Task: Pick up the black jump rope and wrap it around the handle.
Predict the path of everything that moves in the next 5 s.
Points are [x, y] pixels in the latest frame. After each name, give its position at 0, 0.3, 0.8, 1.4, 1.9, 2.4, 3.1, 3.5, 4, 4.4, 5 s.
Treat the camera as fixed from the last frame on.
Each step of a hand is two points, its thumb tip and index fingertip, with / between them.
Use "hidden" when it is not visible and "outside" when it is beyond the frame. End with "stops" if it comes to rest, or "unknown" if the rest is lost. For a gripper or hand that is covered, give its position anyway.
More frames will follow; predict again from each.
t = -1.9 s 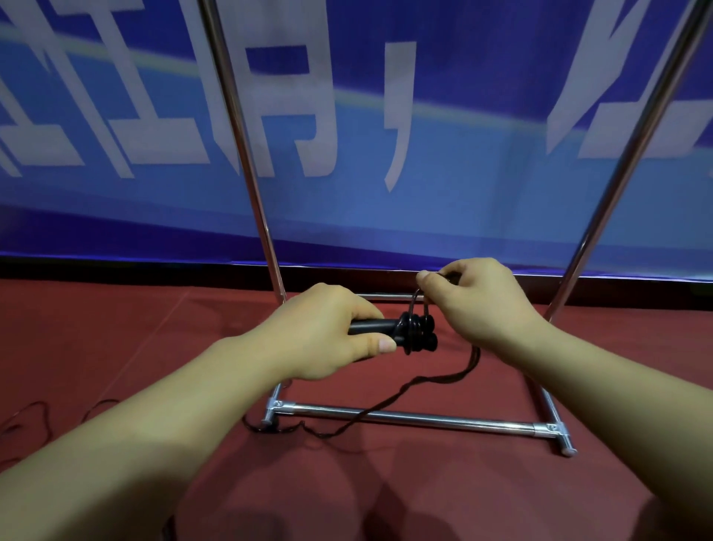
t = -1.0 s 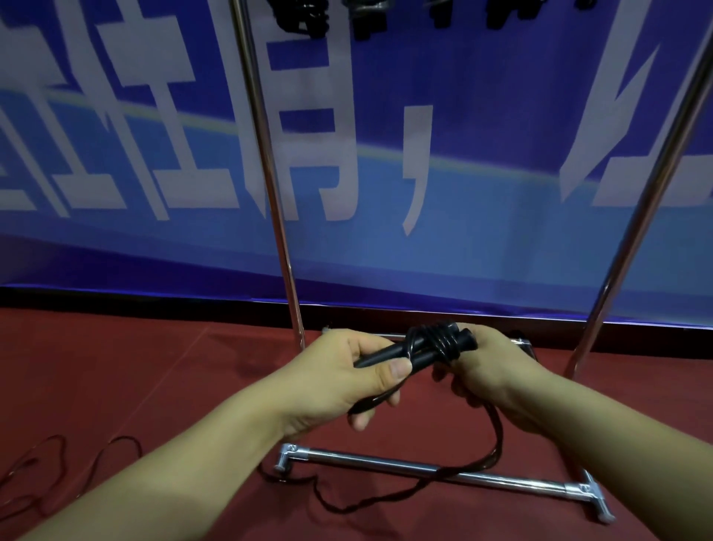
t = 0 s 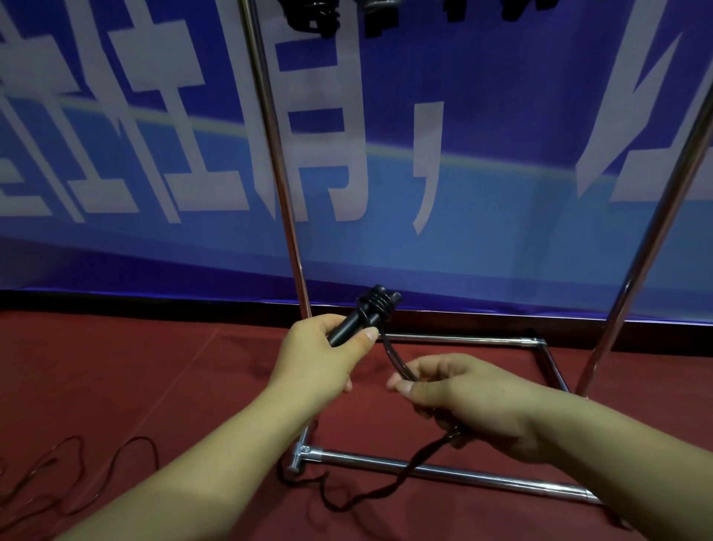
black jump rope: [368, 313] [375, 323] [374, 335] [415, 394] [463, 433] [484, 405] [429, 328] [410, 314] [392, 313] [391, 319] [377, 346]
left hand: [373, 327]/[366, 334] [375, 339]/[363, 336] [371, 346]/[355, 347] [415, 408]/[381, 410] [451, 452]/[419, 439] [473, 429]/[438, 428] [428, 346]/[411, 375] [411, 330]/[401, 353] [389, 330]/[387, 346] [379, 340]/[381, 349] [369, 357]/[359, 354]
right hand: [393, 384]/[388, 393] [391, 375]/[426, 390] [412, 351]/[436, 379] [444, 358]/[436, 382] [453, 331]/[471, 358] [443, 334]/[459, 364] [441, 336]/[437, 365] [440, 340]/[435, 355] [414, 356]/[400, 370] [406, 368]/[410, 384] [408, 360]/[417, 392]

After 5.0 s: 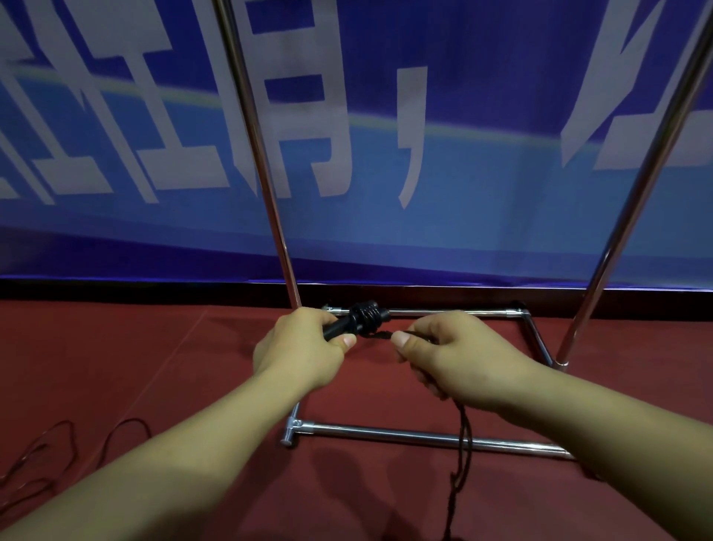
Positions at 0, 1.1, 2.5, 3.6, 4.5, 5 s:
black jump rope: [361, 319] [431, 379] [356, 298] [375, 325] [431, 399] [459, 381]
left hand: [353, 330]/[344, 328] [410, 394]/[404, 399] [351, 319]/[350, 329] [369, 343]/[362, 336] [409, 414]/[413, 416] [428, 405]/[437, 403]
right hand: [391, 330]/[400, 361] [417, 311]/[431, 337] [385, 337]/[386, 347] [403, 330]/[425, 351] [409, 327]/[423, 334] [427, 320]/[428, 321]

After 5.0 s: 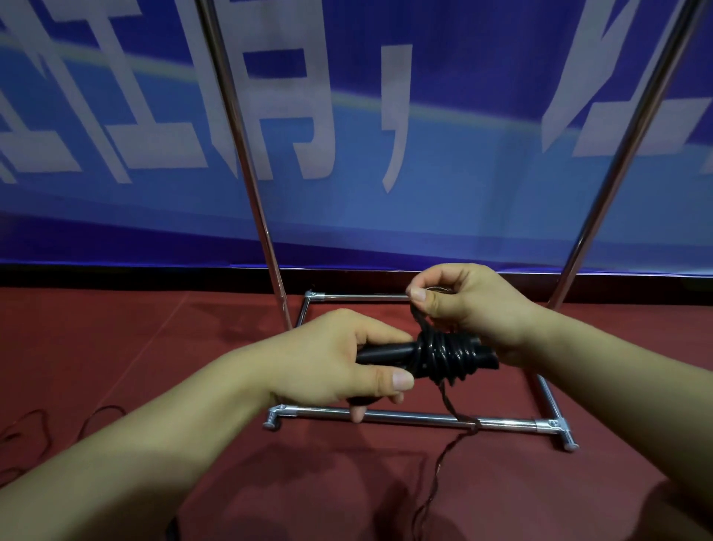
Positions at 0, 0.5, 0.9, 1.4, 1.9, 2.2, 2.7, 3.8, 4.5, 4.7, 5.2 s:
black jump rope: [437, 355] [425, 294] [394, 270] [356, 265] [346, 277] [345, 292] [374, 329] [442, 351] [401, 280] [385, 275] [355, 288]
left hand: [407, 378]/[416, 376] [405, 331]/[420, 308] [386, 302]/[382, 303] [357, 290]/[347, 289] [342, 303]/[332, 294] [341, 312]/[326, 309] [366, 346]/[350, 342] [422, 375]/[415, 377] [387, 309]/[390, 315] [372, 302]/[370, 316] [344, 307]/[337, 312]
right hand: [408, 297]/[408, 298] [411, 298]/[422, 316] [393, 287]/[388, 305] [384, 312]/[381, 322] [382, 307]/[384, 329] [387, 316]/[386, 338] [404, 290]/[409, 312] [406, 299]/[406, 301] [391, 303]/[400, 323] [388, 303]/[399, 332] [372, 326]/[385, 345]

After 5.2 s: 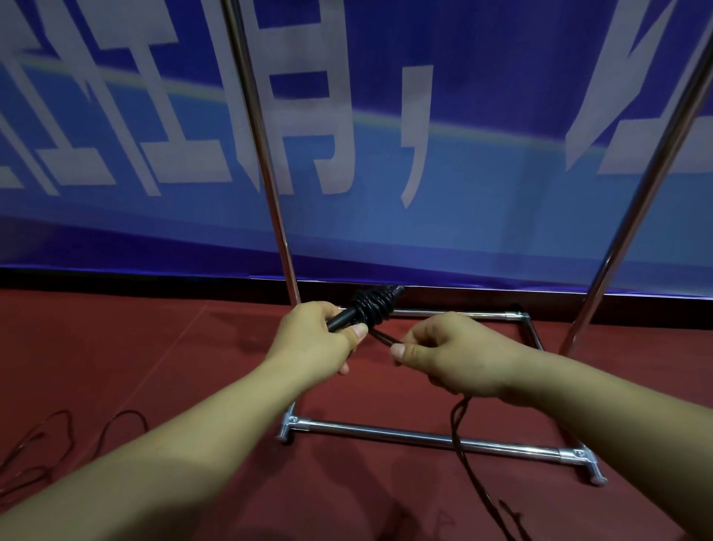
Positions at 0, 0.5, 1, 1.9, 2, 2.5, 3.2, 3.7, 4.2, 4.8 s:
black jump rope: [371, 306] [368, 303] [391, 346] [452, 391] [458, 375] [443, 305] [392, 293] [388, 302] [385, 322] [401, 361]
left hand: [359, 324]/[353, 329] [362, 320]/[346, 321] [385, 363]/[365, 358] [419, 400]/[429, 398] [422, 391]/[433, 386] [413, 337]/[421, 329] [378, 317]/[365, 322] [373, 320]/[360, 322] [374, 336]/[357, 336] [388, 371]/[378, 373]
right hand: [388, 345]/[400, 365] [380, 334]/[395, 355] [398, 316]/[410, 349] [423, 350]/[436, 352] [429, 336]/[436, 342] [434, 331]/[440, 335] [397, 336]/[414, 356] [397, 338]/[421, 351] [401, 332]/[427, 348] [408, 327]/[415, 340]

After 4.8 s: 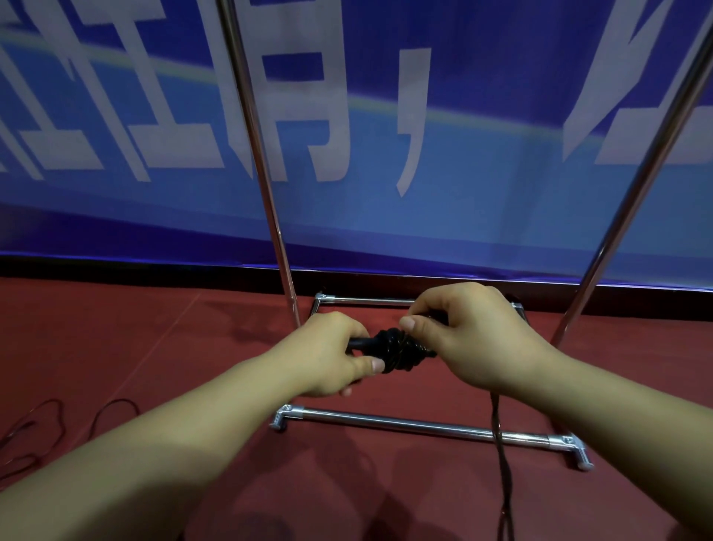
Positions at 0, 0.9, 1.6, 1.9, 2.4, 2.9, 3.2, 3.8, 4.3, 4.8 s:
black jump rope: [394, 349] [446, 388] [434, 293] [401, 278] [400, 273] [370, 264] [378, 284] [412, 361] [439, 375] [468, 353]
left hand: [381, 359]/[371, 362] [417, 397]/[413, 396] [410, 317]/[408, 332] [387, 301]/[385, 317] [382, 300]/[381, 302] [361, 285]/[362, 294] [359, 302]/[353, 304] [392, 370]/[373, 370] [411, 381]/[399, 383] [425, 367]/[420, 374]
right hand: [402, 315]/[409, 328] [407, 333]/[418, 337] [403, 314]/[401, 317] [399, 309]/[401, 331] [395, 328]/[372, 315] [395, 313]/[390, 340] [395, 316]/[399, 340] [405, 309]/[425, 333] [412, 313]/[426, 324] [429, 308]/[427, 308]

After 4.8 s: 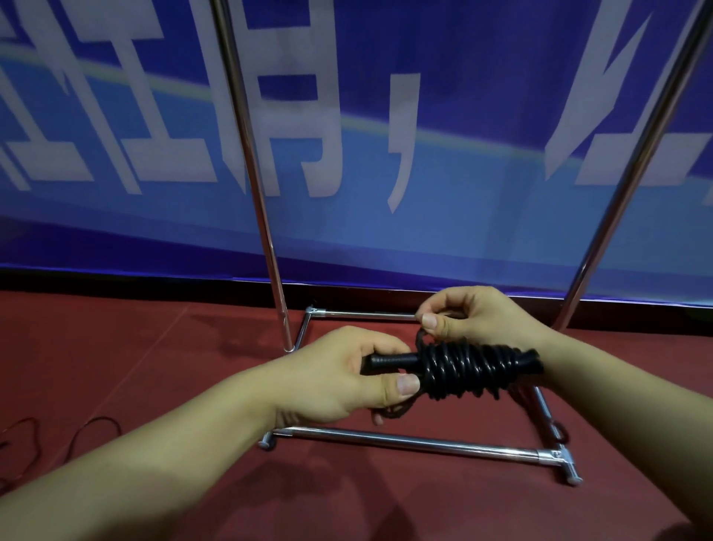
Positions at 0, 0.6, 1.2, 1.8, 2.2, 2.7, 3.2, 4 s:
black jump rope: [459, 368] [414, 309] [368, 312] [374, 320] [367, 348] [401, 390] [433, 406] [394, 291]
left hand: [417, 382]/[412, 389] [394, 331]/[385, 342] [353, 327]/[347, 336] [356, 333]/[343, 335] [352, 360]/[338, 362] [374, 397]/[365, 391] [399, 408]/[398, 407] [374, 312]/[376, 328]
right hand: [420, 324]/[418, 324] [398, 337]/[409, 349] [374, 360]/[402, 373] [373, 359]/[427, 369] [392, 337]/[397, 349] [392, 337]/[391, 336] [399, 345]/[399, 348] [374, 337]/[394, 366]

